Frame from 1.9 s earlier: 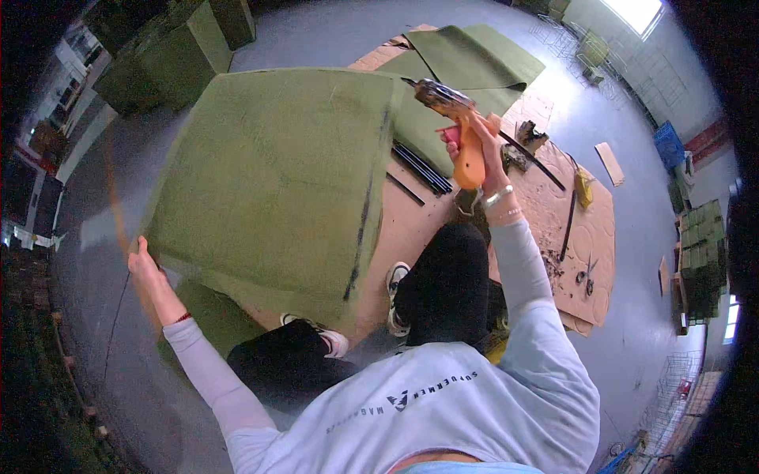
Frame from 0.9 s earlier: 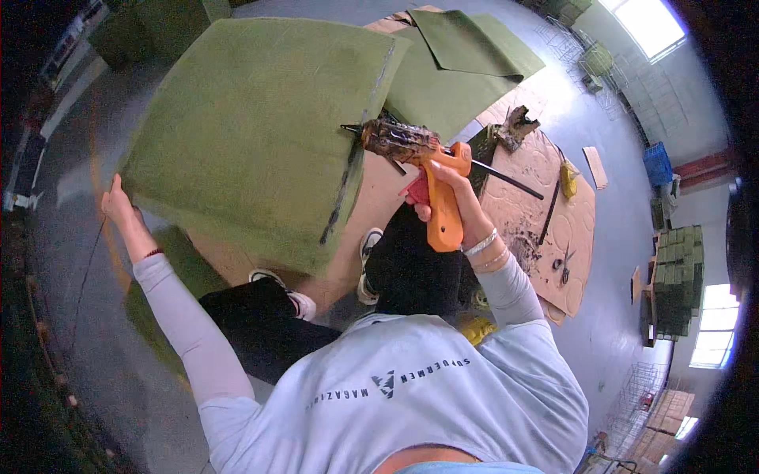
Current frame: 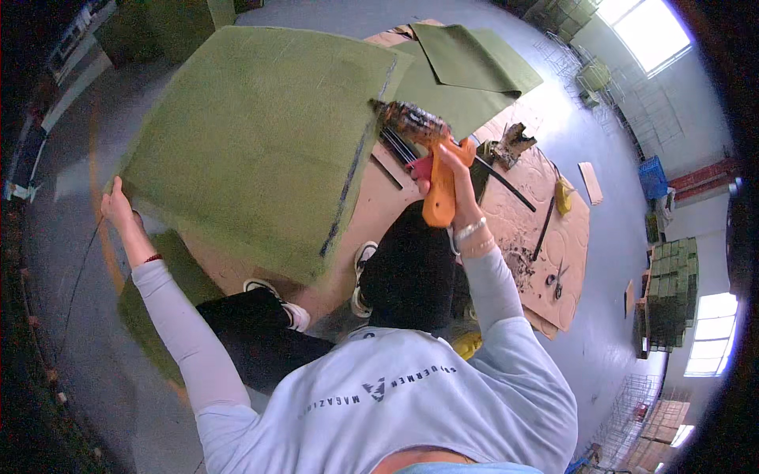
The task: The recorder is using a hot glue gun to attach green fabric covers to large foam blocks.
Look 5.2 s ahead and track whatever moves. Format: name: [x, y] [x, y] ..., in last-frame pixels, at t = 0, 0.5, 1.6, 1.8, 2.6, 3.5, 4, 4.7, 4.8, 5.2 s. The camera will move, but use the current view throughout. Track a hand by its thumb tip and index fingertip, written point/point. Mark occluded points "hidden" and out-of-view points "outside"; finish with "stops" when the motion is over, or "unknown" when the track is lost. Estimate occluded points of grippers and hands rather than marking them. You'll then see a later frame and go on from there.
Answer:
orange hot glue gun: [434, 148] [438, 101] [423, 274] [432, 215] [518, 178] [511, 178] stops
green fabric-covered wire box: [261, 142] [266, 146] [253, 148] [255, 150] [228, 169] [236, 160] [249, 148] stops
left hand: [116, 176]/[113, 184] [116, 179]/[115, 182] [115, 171]/[111, 184] [113, 178]/[113, 182] [102, 256]/[100, 261] [117, 256]/[116, 251] [118, 218]/[91, 212] [132, 209]/[132, 211] [130, 210]/[130, 211] [130, 214]/[138, 215]
right hand: [442, 148]/[427, 153] [443, 95]/[433, 96] [439, 280]/[412, 285] [442, 222]/[418, 214] [524, 170]/[517, 169] [341, 229]/[344, 206] [434, 99]/[423, 75] [425, 97]/[405, 73] [396, 83]/[388, 60] [344, 44]/[369, 23]

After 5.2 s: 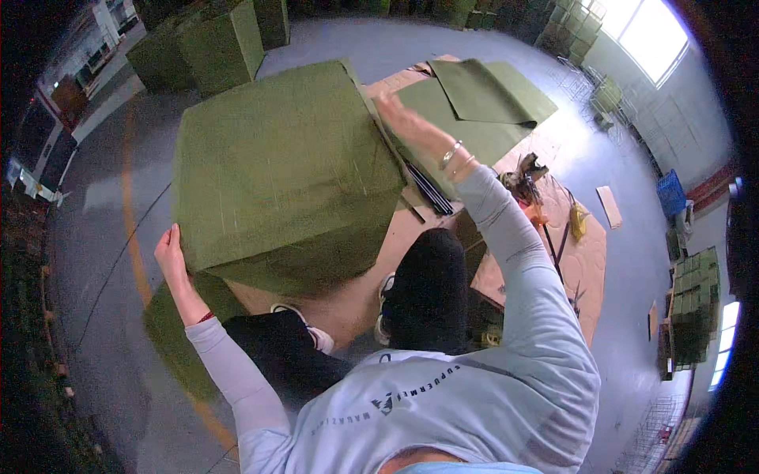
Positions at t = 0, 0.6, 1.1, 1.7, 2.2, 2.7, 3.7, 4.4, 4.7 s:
green fabric-covered wire box: [285, 178] [293, 166] [289, 165] [286, 169] [284, 179] [283, 176] [292, 169] [288, 159] [289, 156]
left hand: [173, 223]/[179, 225] [180, 223]/[186, 226] [174, 235]/[183, 239] [174, 239]/[181, 246] [171, 236]/[174, 237] [173, 225]/[178, 226] [197, 220]/[195, 217] [256, 221]/[218, 205] [255, 243]/[232, 203]
right hand: [372, 86]/[393, 66] [341, 92]/[367, 75] [340, 63]/[357, 69] [335, 37]/[366, 25] [358, 119]/[372, 100] [385, 171]/[402, 135] [287, 209]/[289, 158] [331, 175]/[341, 135] [335, 183]/[335, 142]

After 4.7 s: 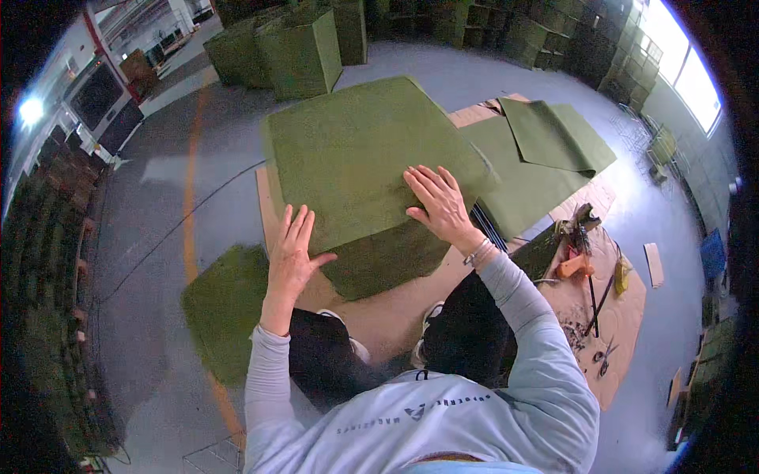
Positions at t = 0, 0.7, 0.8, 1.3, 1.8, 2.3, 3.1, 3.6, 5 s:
orange hot glue gun: [576, 258] [576, 258] [585, 266] [578, 259] [604, 258] [591, 210] [492, 269] [499, 251] [535, 228]
green fabric-covered wire box: [365, 178] [380, 184] [380, 184] [380, 184] [380, 184] [380, 184] [381, 191] [376, 193] [382, 208]
left hand: [324, 251]/[309, 211] [298, 250]/[303, 215] [306, 244]/[314, 211] [294, 255]/[305, 224] [298, 252]/[304, 222] [302, 251]/[301, 224] [304, 219]/[301, 213] [295, 190]/[292, 182] [275, 158]/[275, 161]
right hand: [408, 210]/[413, 172] [535, 225]/[553, 215] [569, 252]/[578, 251] [568, 263]/[565, 269] [596, 258]/[596, 256] [580, 216]/[580, 198] [483, 286]/[473, 272] [486, 261]/[487, 246] [526, 225]/[521, 223]

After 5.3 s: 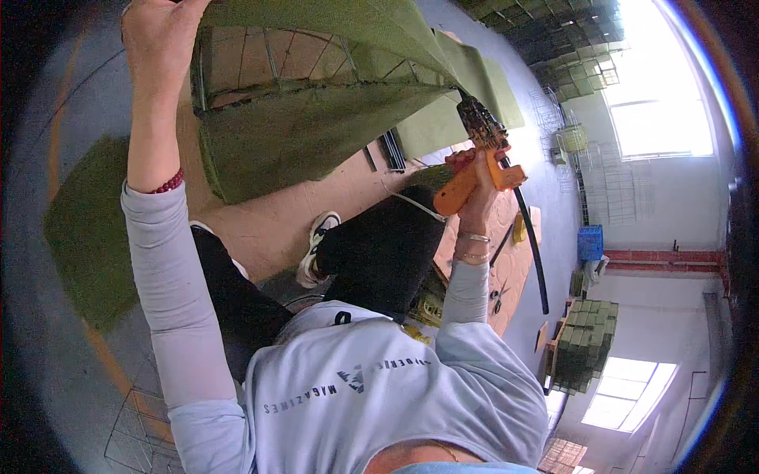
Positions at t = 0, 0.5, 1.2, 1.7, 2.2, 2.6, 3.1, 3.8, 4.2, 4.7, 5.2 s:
orange hot glue gun: [483, 160] [480, 162] [472, 159] [465, 161] [464, 160] [465, 159] [463, 162] [456, 162] [448, 163] [448, 164] [439, 164]
right hand: [479, 153]/[471, 148] [475, 154]/[469, 151] [467, 155]/[461, 152] [458, 157]/[451, 155] [455, 156]/[451, 154] [459, 155]/[451, 156] [456, 158]/[450, 157] [450, 158]/[446, 154] [443, 161]/[436, 159] [440, 162]/[432, 160] [428, 166]/[421, 163]

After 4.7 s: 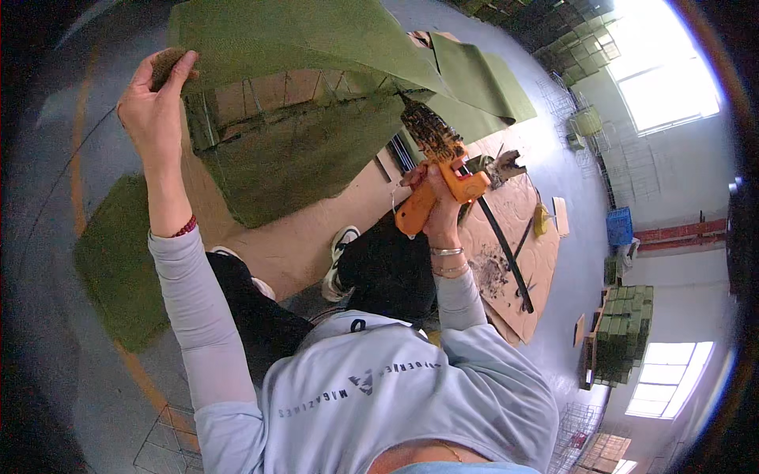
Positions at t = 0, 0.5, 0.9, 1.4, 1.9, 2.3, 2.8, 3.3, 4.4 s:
orange hot glue gun: [439, 167] [429, 169] [422, 173] [416, 174] [407, 176] [397, 178] [409, 176] [390, 180] [359, 189]
right hand: [430, 167]/[423, 166] [418, 173]/[412, 170] [414, 175]/[407, 175] [406, 177]/[400, 176] [397, 182]/[390, 179] [388, 186]/[382, 180] [397, 180]/[392, 176] [378, 190]/[375, 182] [345, 203]/[342, 195]

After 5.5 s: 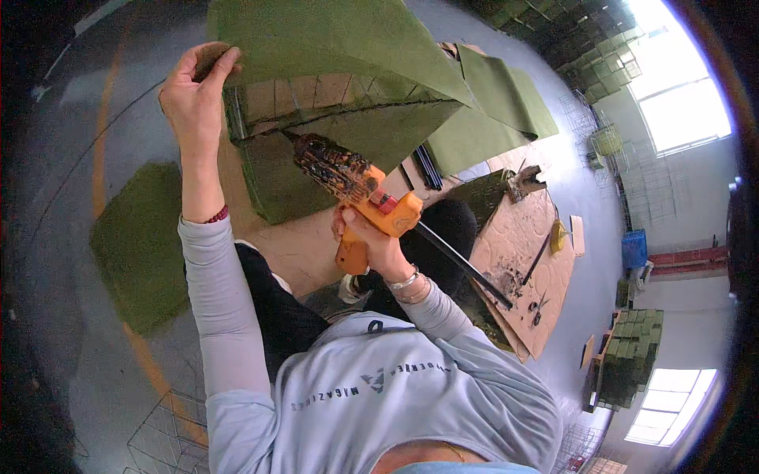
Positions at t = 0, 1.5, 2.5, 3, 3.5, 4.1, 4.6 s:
orange hot glue gun: [359, 198] [388, 193] [365, 199] [337, 204] [322, 205] [319, 207] [354, 204]
green fabric-covered wire box: [332, 104] [333, 105] [328, 108] stops
right hand: [345, 214]/[343, 207] [378, 205]/[372, 190] [354, 211]/[350, 203] [325, 222]/[320, 216] [314, 223]/[307, 215] [308, 227]/[305, 216] [344, 220]/[341, 209]

